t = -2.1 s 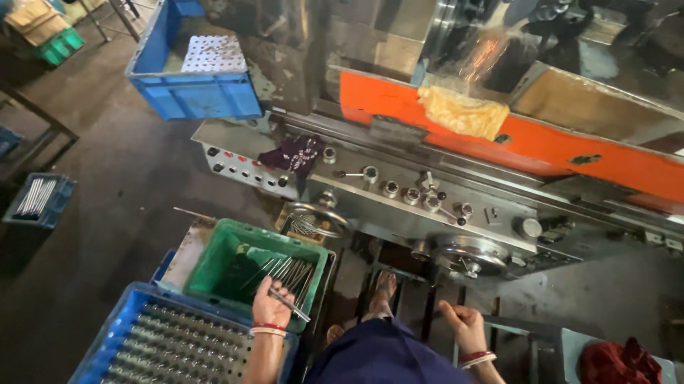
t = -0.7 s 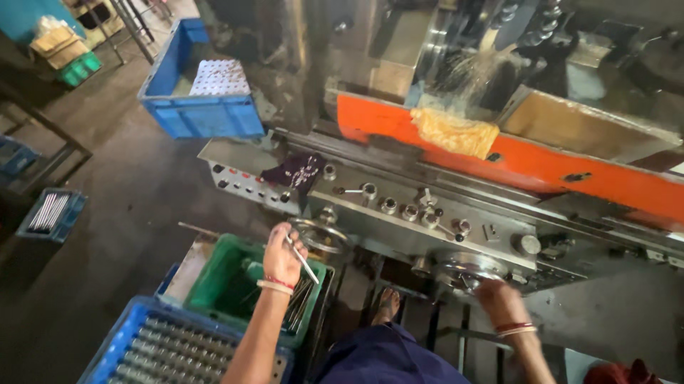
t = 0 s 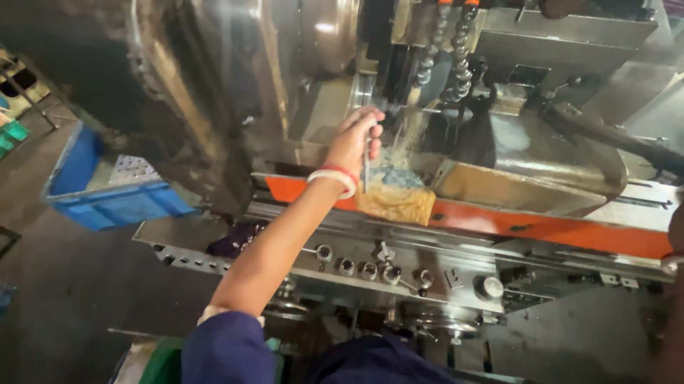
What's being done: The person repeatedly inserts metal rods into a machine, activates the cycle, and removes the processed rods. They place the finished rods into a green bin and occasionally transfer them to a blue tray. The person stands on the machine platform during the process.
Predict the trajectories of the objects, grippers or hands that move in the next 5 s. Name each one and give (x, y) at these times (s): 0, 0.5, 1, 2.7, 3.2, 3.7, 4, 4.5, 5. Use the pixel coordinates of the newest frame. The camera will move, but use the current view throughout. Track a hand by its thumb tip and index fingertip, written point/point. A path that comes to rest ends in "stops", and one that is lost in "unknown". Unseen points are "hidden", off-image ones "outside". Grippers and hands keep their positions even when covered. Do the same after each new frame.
steel rod: (366, 163) (421, 156) (433, 143) (429, 135) (403, 121) (420, 110) stops
steel rod: hidden (421, 113) (429, 122) hidden hidden (409, 126) (410, 124) (411, 127) (368, 135)
long metal tailstock lever: (617, 137) (620, 128) (612, 122) (593, 115) (589, 118) (585, 121) (584, 127) (587, 123) hidden
left hand: (372, 118)/(376, 119) (419, 115)/(422, 124) (415, 109)/(421, 115) (409, 122)/(414, 121) (406, 123)/(413, 130) (403, 117)/(402, 118) (403, 116)/(404, 115) (406, 111)/(402, 108) (382, 137)/(370, 145)
right hand: (633, 213)/(646, 219) (641, 182)/(653, 186) (655, 175)/(666, 178) (637, 175)/(645, 173) unknown

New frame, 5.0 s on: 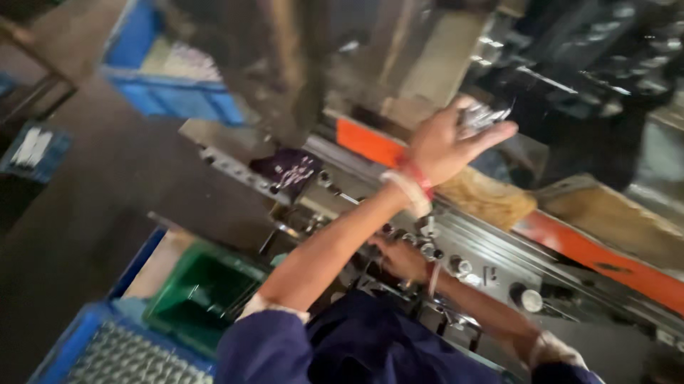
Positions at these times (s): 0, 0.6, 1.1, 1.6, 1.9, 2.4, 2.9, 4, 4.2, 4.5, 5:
steel rod: (483, 117) (247, 247) (257, 261) (282, 331) (272, 317) hidden hidden hidden hidden hidden hidden
steel rod: hidden hidden hidden hidden hidden hidden hidden (258, 381) outside outside outside
left hand: (505, 129)/(478, 131) (253, 233)/(256, 245) (260, 245)/(264, 255) (276, 278)/(282, 283) (239, 292)/(253, 304) (220, 377)/outside outside (266, 372)/(268, 376) outside outside outside
right hand: (383, 260)/(373, 240) (321, 237)/(326, 232) (285, 252)/(286, 266) (292, 286)/(293, 287) (284, 319)/(281, 313) (302, 320)/(304, 313) (260, 333)/(261, 330) (264, 355)/(257, 349) (290, 303)/(282, 296) (283, 310)/(269, 304) (267, 311)/(262, 311)

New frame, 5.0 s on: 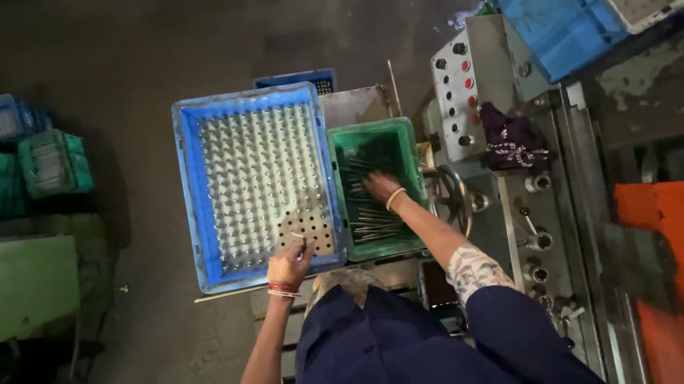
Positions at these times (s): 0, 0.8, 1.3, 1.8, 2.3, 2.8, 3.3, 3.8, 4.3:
right hand: (370, 185)/(366, 180) (363, 193)/(358, 185) (367, 183)/(364, 177) (367, 177)/(368, 176) (362, 182)/(363, 181) (376, 167)/(375, 165) (371, 165)/(357, 153) (369, 178)/(370, 178) (369, 155)/(377, 149)

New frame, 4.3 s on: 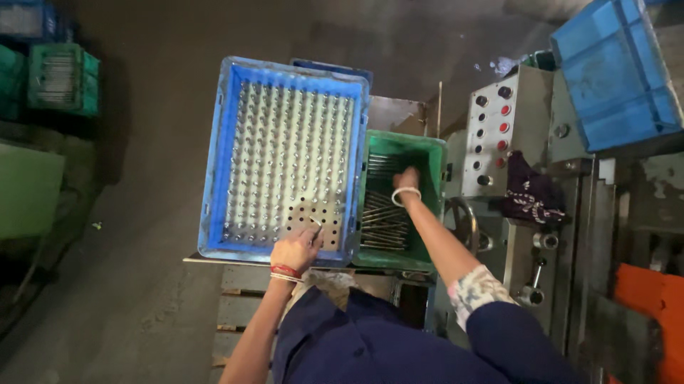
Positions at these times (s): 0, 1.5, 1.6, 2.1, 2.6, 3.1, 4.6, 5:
right hand: (397, 164)/(405, 160) (393, 198)/(390, 190) (383, 197)/(379, 187) (381, 200)/(377, 192) (383, 210)/(382, 206) (376, 207)/(377, 207) (390, 187)/(399, 178) (393, 180)/(401, 170)

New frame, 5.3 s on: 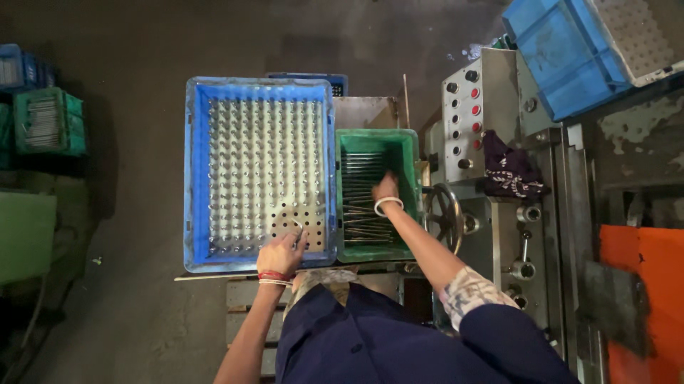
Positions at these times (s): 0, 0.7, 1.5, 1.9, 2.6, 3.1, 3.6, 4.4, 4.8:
steel rod: (299, 233) (302, 232) (315, 219) (375, 223) hidden hidden (321, 229) (316, 237) (321, 233)
left hand: (306, 236)/(298, 242) (307, 234)/(301, 236) (322, 225)/(313, 229) (377, 230)/(369, 228) (441, 219)/(442, 206) (391, 202)/(390, 195) (331, 228)/(328, 223) (327, 232)/(321, 231) (333, 229)/(330, 226)
right hand: (375, 184)/(382, 171) (375, 187)/(382, 180) (379, 197)/(380, 187) (390, 204)/(375, 208) (591, 333)/(588, 328) outside (403, 232)/(400, 211) (360, 225)/(361, 219) (375, 222)/(374, 218)

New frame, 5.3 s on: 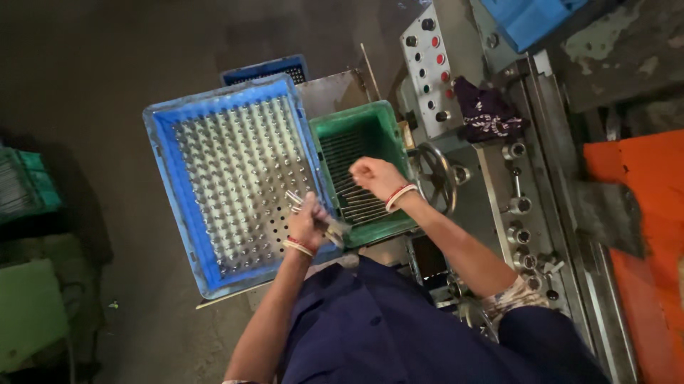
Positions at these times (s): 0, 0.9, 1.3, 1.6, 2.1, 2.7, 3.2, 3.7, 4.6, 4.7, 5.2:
bunch of steel rods: (315, 218) (279, 237) (277, 240) (276, 244) (275, 243) (278, 243) (277, 245) (274, 244) (279, 248) (276, 247) (281, 240)
left hand: (311, 193)/(311, 202) (286, 218)/(285, 219) (284, 218)/(282, 218) (282, 222)/(279, 222) (280, 222)/(280, 223) (282, 222)/(280, 222) (281, 221)/(277, 223) (277, 222)/(275, 224) (281, 221)/(279, 226) (278, 225)/(277, 226) (282, 218)/(280, 224)
right hand: (356, 181)/(354, 177) (381, 207)/(386, 207) (379, 209)/(382, 210) (372, 209)/(376, 203) (376, 210)/(379, 213) (363, 215)/(367, 217) (363, 213)/(367, 213) (380, 209)/(381, 209) (353, 217)/(355, 219) (371, 194)/(373, 198) (372, 193)/(374, 192)

